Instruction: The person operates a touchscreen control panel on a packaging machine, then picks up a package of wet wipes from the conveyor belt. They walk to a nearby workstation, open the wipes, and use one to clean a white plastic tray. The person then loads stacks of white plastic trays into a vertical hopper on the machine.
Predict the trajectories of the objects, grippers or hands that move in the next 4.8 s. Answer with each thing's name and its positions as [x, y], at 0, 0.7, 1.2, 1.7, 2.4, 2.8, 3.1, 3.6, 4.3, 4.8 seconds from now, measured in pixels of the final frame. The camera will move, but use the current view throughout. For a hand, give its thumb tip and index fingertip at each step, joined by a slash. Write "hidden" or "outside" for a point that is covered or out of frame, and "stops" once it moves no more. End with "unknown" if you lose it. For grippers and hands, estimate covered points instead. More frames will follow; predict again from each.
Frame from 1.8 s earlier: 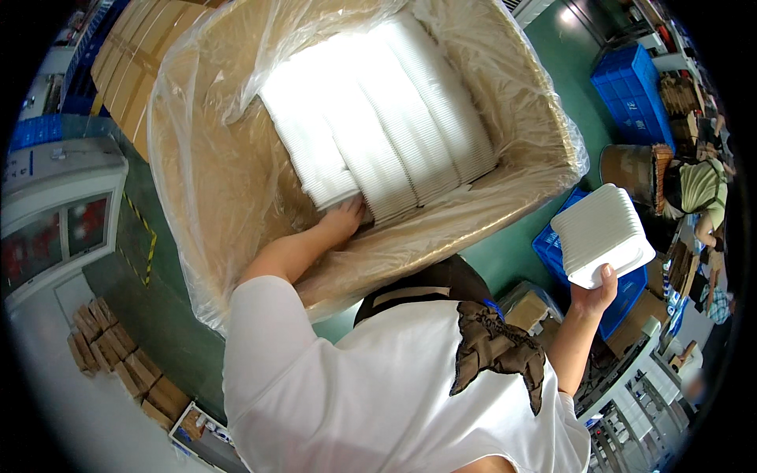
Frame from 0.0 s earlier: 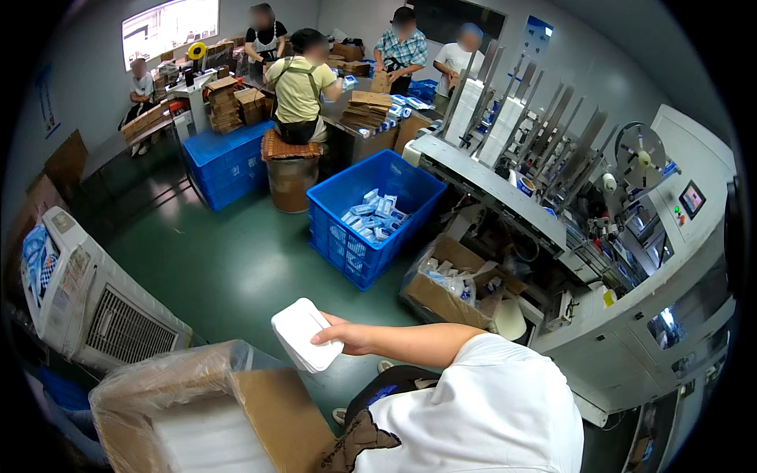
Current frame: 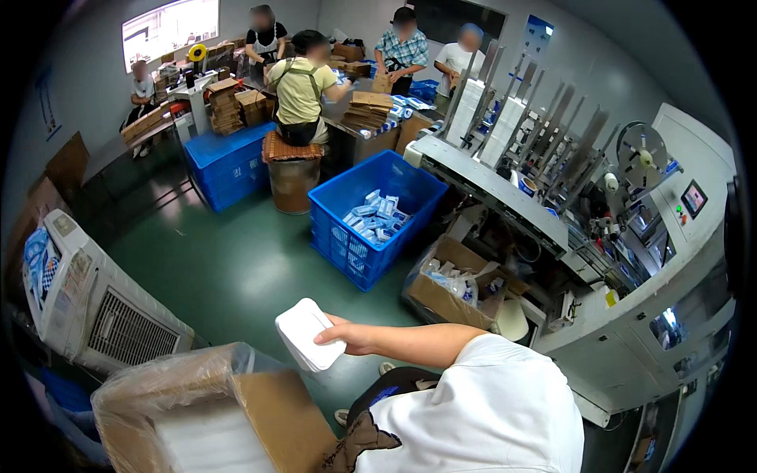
stack of white plastic trays: [310, 335] [479, 172] [484, 172] [492, 174] [535, 55] [521, 96] stops
stack of white plastic trays: hidden [282, 260] [433, 159] [439, 153] [446, 156] stops
left hand: [231, 445]/[215, 448] [287, 267]/[275, 257] [437, 166]/[417, 137] [430, 163]/[443, 141] [438, 165]/[453, 147] stops
right hand: [317, 340]/[299, 317] [479, 183]/[492, 155] [475, 181]/[497, 170] [490, 188]/[487, 160] [546, 66]/[532, 41] [523, 112]/[519, 81] [522, 108]/[519, 77] [524, 111]/[524, 85] [521, 113]/[522, 84] [496, 134]/[500, 112]

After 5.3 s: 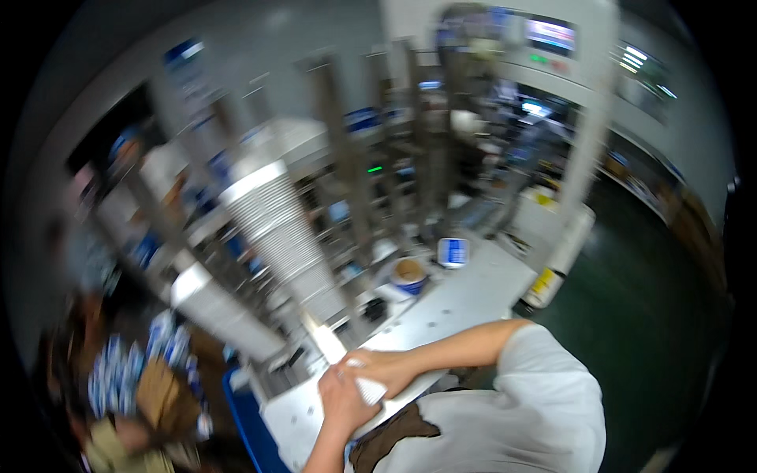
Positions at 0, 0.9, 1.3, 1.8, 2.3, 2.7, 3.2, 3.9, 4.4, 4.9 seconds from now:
stack of white plastic trays: [364, 383] [366, 376] [376, 374] [375, 369] [361, 388] [306, 369] [97, 176] [170, 273] stops
left hand: [378, 403]/[347, 360] [386, 398]/[340, 367] [389, 396]/[339, 368] [392, 391]/[332, 366] [390, 399]/[330, 373] [346, 417]/[303, 403] [335, 417]/[308, 405] [335, 418]/[313, 406] [346, 441]/[334, 435] [355, 466]/[346, 462]
right hand: [384, 395]/[339, 366] [396, 393]/[365, 339] [408, 387]/[383, 328] [406, 384]/[378, 328] [398, 396]/[335, 370] [345, 373]/[277, 337] [137, 160]/[76, 145] [219, 292]/[167, 271] [304, 354]/[262, 338] [209, 269]/[154, 237]

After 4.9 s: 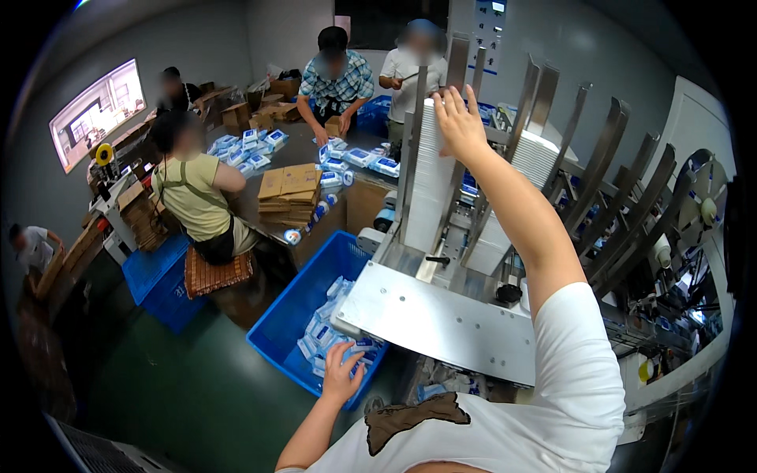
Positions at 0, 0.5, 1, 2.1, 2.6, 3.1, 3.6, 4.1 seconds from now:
left hand: [362, 365]/[363, 355] [394, 317]/[399, 307] [398, 319]/[402, 309] [400, 316]/[403, 307] [359, 364]/[361, 356] outside unknown
right hand: [450, 151]/[439, 96] [450, 157]/[437, 98] [446, 159]/[435, 99] [454, 151]/[439, 100] [423, 265]/[403, 232] [414, 453]/[388, 440] outside outside

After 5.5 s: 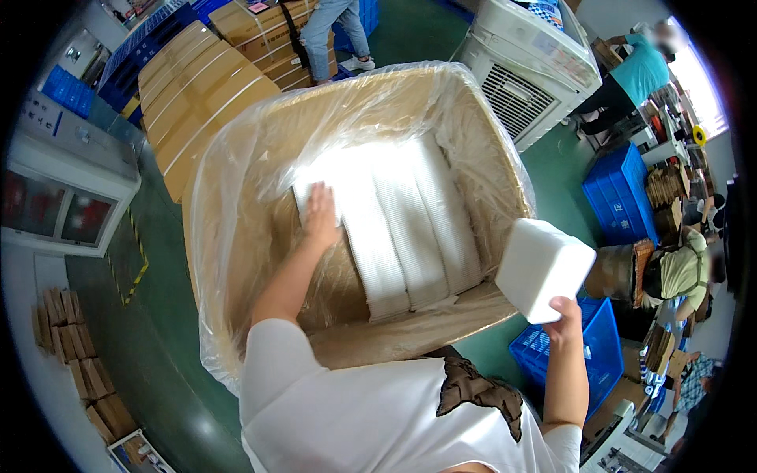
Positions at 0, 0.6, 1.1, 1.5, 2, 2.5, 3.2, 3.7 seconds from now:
stack of white plastic trays: [544, 270] [586, 346] [585, 430] [592, 469] outside hidden hidden hidden
stack of white plastic trays: [319, 206] [322, 202] [458, 313] [562, 396] [623, 444] [612, 443] [614, 446] [610, 455]
left hand: [344, 227]/[329, 188] [325, 218]/[310, 191] [556, 314]/[582, 287] [588, 417]/[612, 410] [612, 438]/[628, 438] [607, 431]/[613, 439] [606, 434]/[611, 442] [593, 447]/[605, 451]
right hand: [551, 303]/[546, 261] [589, 374]/[585, 344] [581, 431]/[587, 424] [580, 468]/outside outside unknown

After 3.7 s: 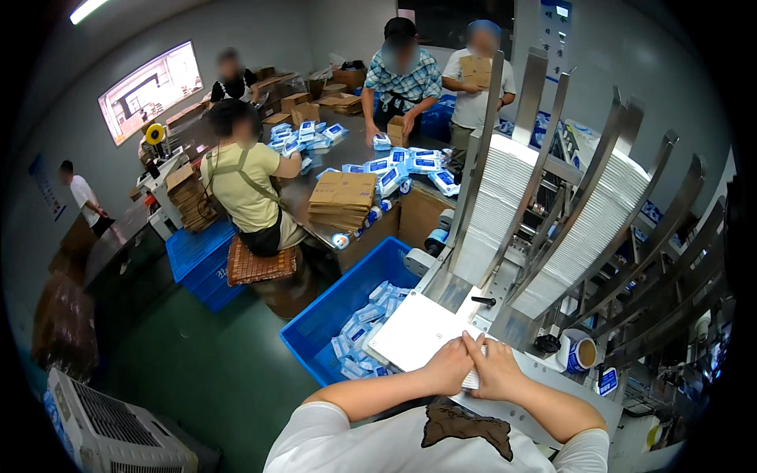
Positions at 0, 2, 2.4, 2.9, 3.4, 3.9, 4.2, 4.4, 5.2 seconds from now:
stack of white plastic trays: [472, 365] [516, 140] hidden hidden hidden hidden hidden hidden hidden
left hand: [460, 380]/[476, 338] [337, 453]/[331, 454] unknown
right hand: [473, 393]/[470, 333] [414, 447]/[418, 444] [418, 469]/[421, 466] outside outside outside outside outside outside

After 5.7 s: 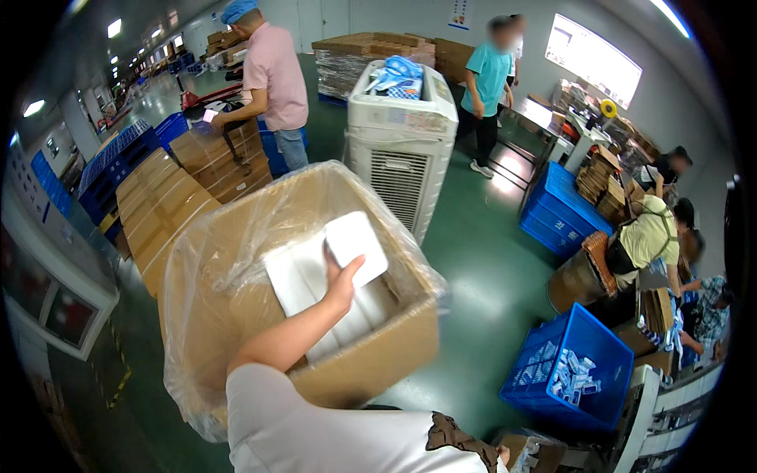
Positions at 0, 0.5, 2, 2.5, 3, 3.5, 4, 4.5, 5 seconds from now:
stack of white plastic trays: [356, 248] [584, 407] hidden hidden hidden hidden hidden hidden hidden
left hand: [361, 257]/[336, 236] [585, 421]/[585, 398] [633, 420]/[640, 415] [631, 418]/[639, 414] [621, 458]/[628, 460] outside stops
right hand: [490, 447]/[495, 449] outside unknown

